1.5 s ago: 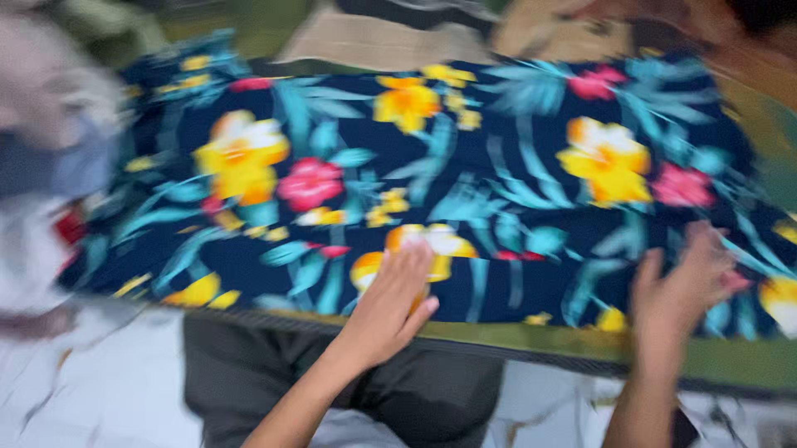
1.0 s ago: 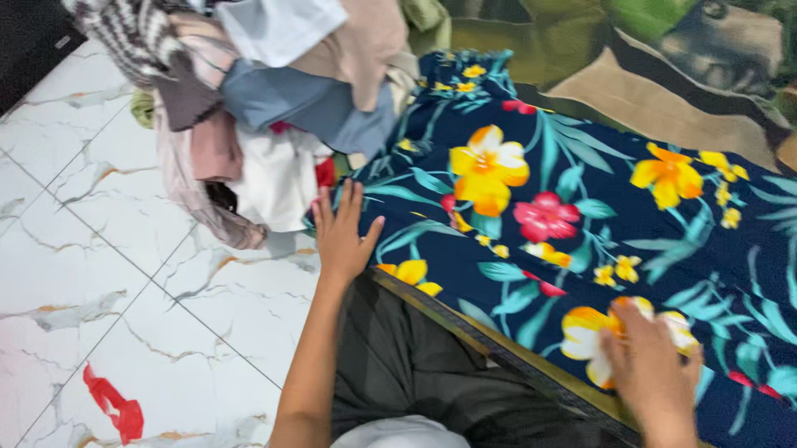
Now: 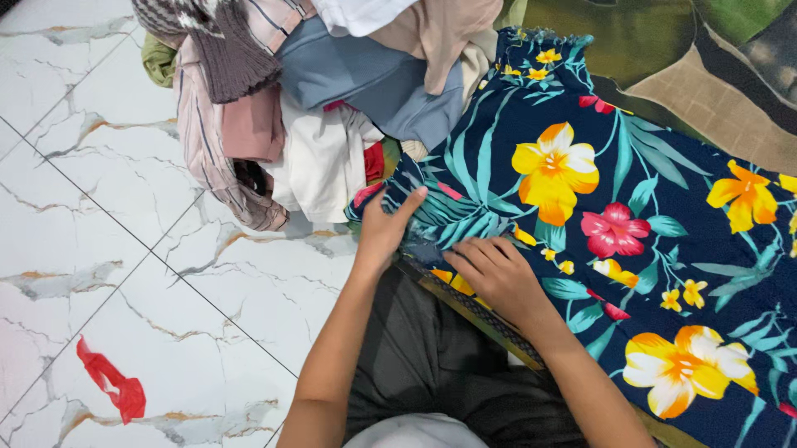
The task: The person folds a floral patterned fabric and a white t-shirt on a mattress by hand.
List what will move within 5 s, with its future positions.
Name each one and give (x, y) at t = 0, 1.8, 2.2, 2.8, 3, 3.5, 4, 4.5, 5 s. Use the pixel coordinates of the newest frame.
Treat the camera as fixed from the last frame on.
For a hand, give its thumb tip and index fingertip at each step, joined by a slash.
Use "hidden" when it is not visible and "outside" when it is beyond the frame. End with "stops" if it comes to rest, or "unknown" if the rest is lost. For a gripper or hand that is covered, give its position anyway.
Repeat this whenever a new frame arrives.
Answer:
navy floral garment: (660, 261) (657, 329) (691, 327) (688, 315) (689, 301) (685, 295) (677, 301) stops
left hand: (414, 189)/(413, 187) (452, 217)/(479, 194) (473, 264)/(474, 239) (448, 147)/(445, 145) (452, 141)/(460, 134) (466, 161)/(457, 120) (428, 102)/(429, 115) (422, 90)/(399, 98) (426, 188)/(440, 146)
right hand: (466, 272)/(451, 253) outside outside (507, 159)/(518, 153) (457, 184)/(462, 169) (403, 261)/(394, 246) (483, 153)/(493, 124) (492, 130)/(498, 120) (469, 272)/(460, 241)

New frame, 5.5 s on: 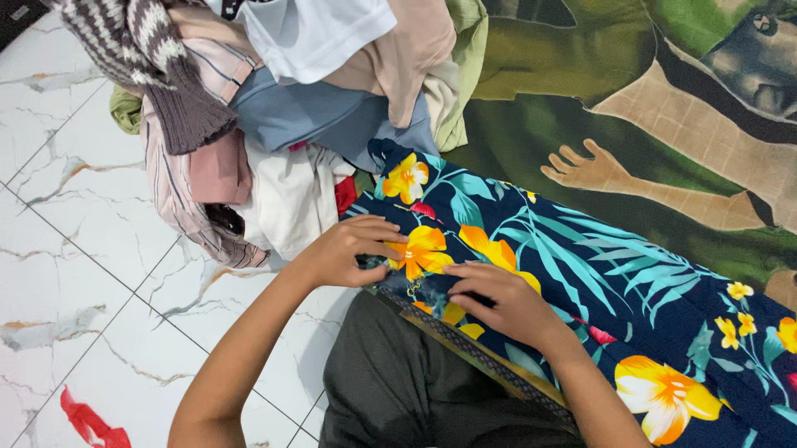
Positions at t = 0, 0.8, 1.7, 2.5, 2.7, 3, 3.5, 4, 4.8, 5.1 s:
navy floral garment: (666, 333) (654, 326) (637, 333) (628, 337) (646, 341) (689, 348) (626, 338) (666, 329) (665, 313) (751, 339)
left hand: (383, 270)/(397, 257) (576, 273)/(600, 233) (626, 286)/(633, 233) outside outside outside (766, 388)/outside (479, 282)/(456, 239) (408, 231)/(394, 205) (704, 389)/(702, 333)
right hand: (457, 299)/(456, 287) (585, 285)/(605, 237) outside outside outside outside outside (722, 357)/(775, 324) (423, 170)/(439, 148) (595, 213)/(580, 200)

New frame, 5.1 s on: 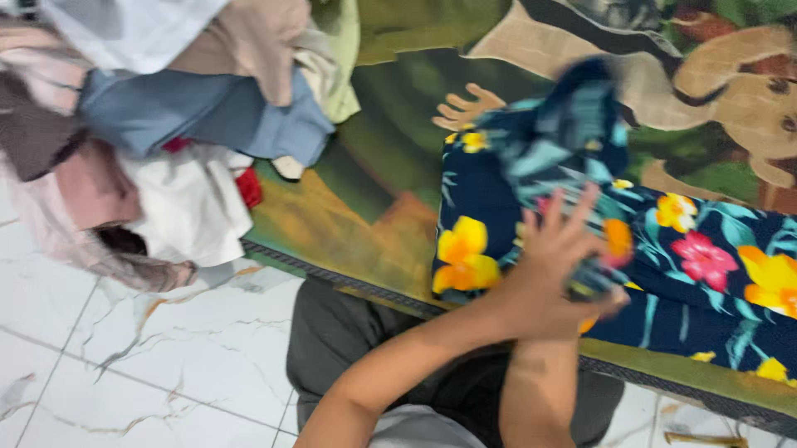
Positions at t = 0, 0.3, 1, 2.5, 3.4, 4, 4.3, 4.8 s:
navy floral garment: (648, 249) (691, 281) (694, 283) (698, 268) (714, 291) (718, 291) (712, 285) (703, 278)
left hand: (607, 304)/(596, 257) (641, 374)/(648, 318) (552, 231)/(560, 192) (478, 202)/(474, 205) (649, 324)/(672, 254) (661, 303)/(666, 233) (641, 268)/(637, 202) (602, 236)/(570, 211)
right hand: (498, 175)/(486, 166) (619, 235)/(589, 221) (584, 224)/(602, 192) (477, 273)/(492, 228) (783, 373)/(733, 348) (766, 335)/outside (654, 260)/(669, 223) (570, 339)/(621, 277)

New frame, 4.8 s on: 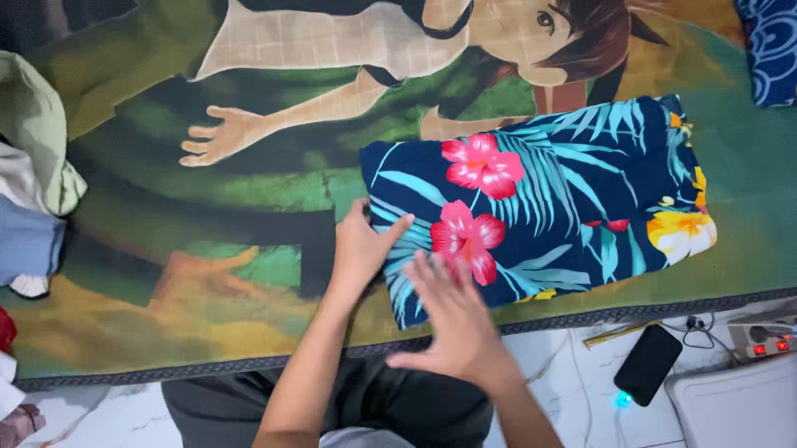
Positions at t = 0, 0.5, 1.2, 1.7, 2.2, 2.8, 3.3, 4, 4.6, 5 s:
navy floral garment: (529, 209) (415, 241) (399, 250) (396, 253) (411, 243) (496, 197) (543, 230) (518, 235) (512, 221) (510, 224)
left hand: (408, 218)/(378, 202) (274, 268)/(231, 234) (329, 253)/(290, 210) (350, 266)/(331, 216) (282, 267)/(229, 229) (512, 235)/(495, 161) (516, 283)/(499, 196) (491, 239)/(444, 159) (498, 259)/(475, 199) (466, 273)/(425, 209)
right hand: (406, 343)/(425, 260) (355, 314)/(358, 273) (405, 232)/(418, 218) (360, 248)/(375, 213) (380, 229)/(396, 191) (519, 257)/(559, 232) (593, 280)/(615, 263) (526, 162)/(539, 127) (522, 222)/(543, 184) (609, 243)/(639, 221)

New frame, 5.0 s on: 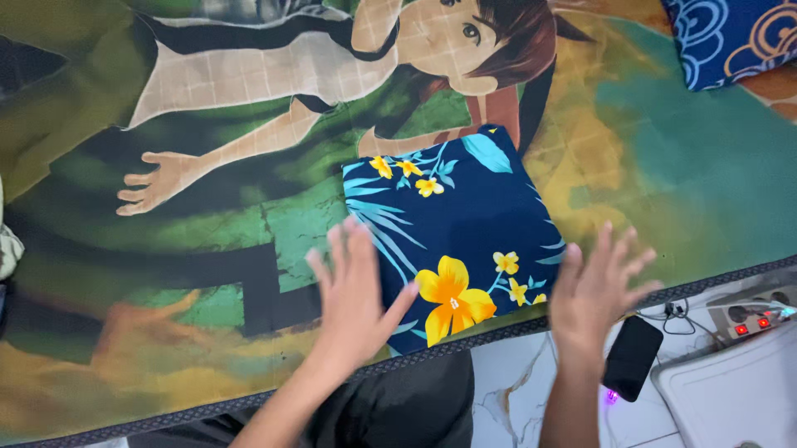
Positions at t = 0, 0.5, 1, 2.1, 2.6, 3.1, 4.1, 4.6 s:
navy floral garment: (455, 236) (479, 232) (467, 256) (576, 70) (590, 63) (588, 79) stops
left hand: (417, 288)/(371, 229) (432, 178)/(404, 146) (403, 231)/(412, 223) (541, 110)/(524, 103) (561, 150)/(552, 99) (484, 326)/(473, 275) outside outside
right hand: (554, 246)/(580, 222) (523, 278)/(551, 255) (512, 299)/(493, 289) (638, 111)/(648, 95) (587, 112)/(622, 76) (573, 208)/(599, 178) outside outside

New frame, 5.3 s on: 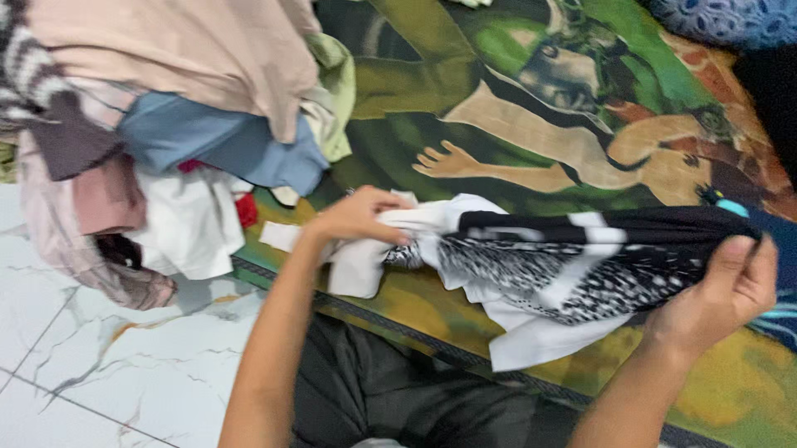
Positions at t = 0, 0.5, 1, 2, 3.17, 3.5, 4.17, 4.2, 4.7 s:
white and black speckled t-shirt: (567, 268) (498, 292) (495, 282) (592, 287) (546, 269) (592, 284) (529, 270) (529, 262) (523, 302)
pale beige garment: (349, 255) (345, 231) (352, 227) (291, 207) stops
left hand: (398, 234)/(409, 208) (473, 336)/(466, 275) (358, 248)/(345, 213) (450, 240)/(448, 224) (529, 282)/(526, 233) (422, 220)/(430, 216) (418, 199)/(421, 195) (413, 191)/(418, 187) (399, 226)/(395, 207)
right hand: (732, 242)/(718, 242) (548, 319)/(580, 282) (524, 308)/(522, 273) (795, 326)/outside (613, 259)/(618, 225) (791, 309)/(790, 292) (654, 277)/(651, 263) (676, 282)/(672, 267) (687, 354)/(681, 331)

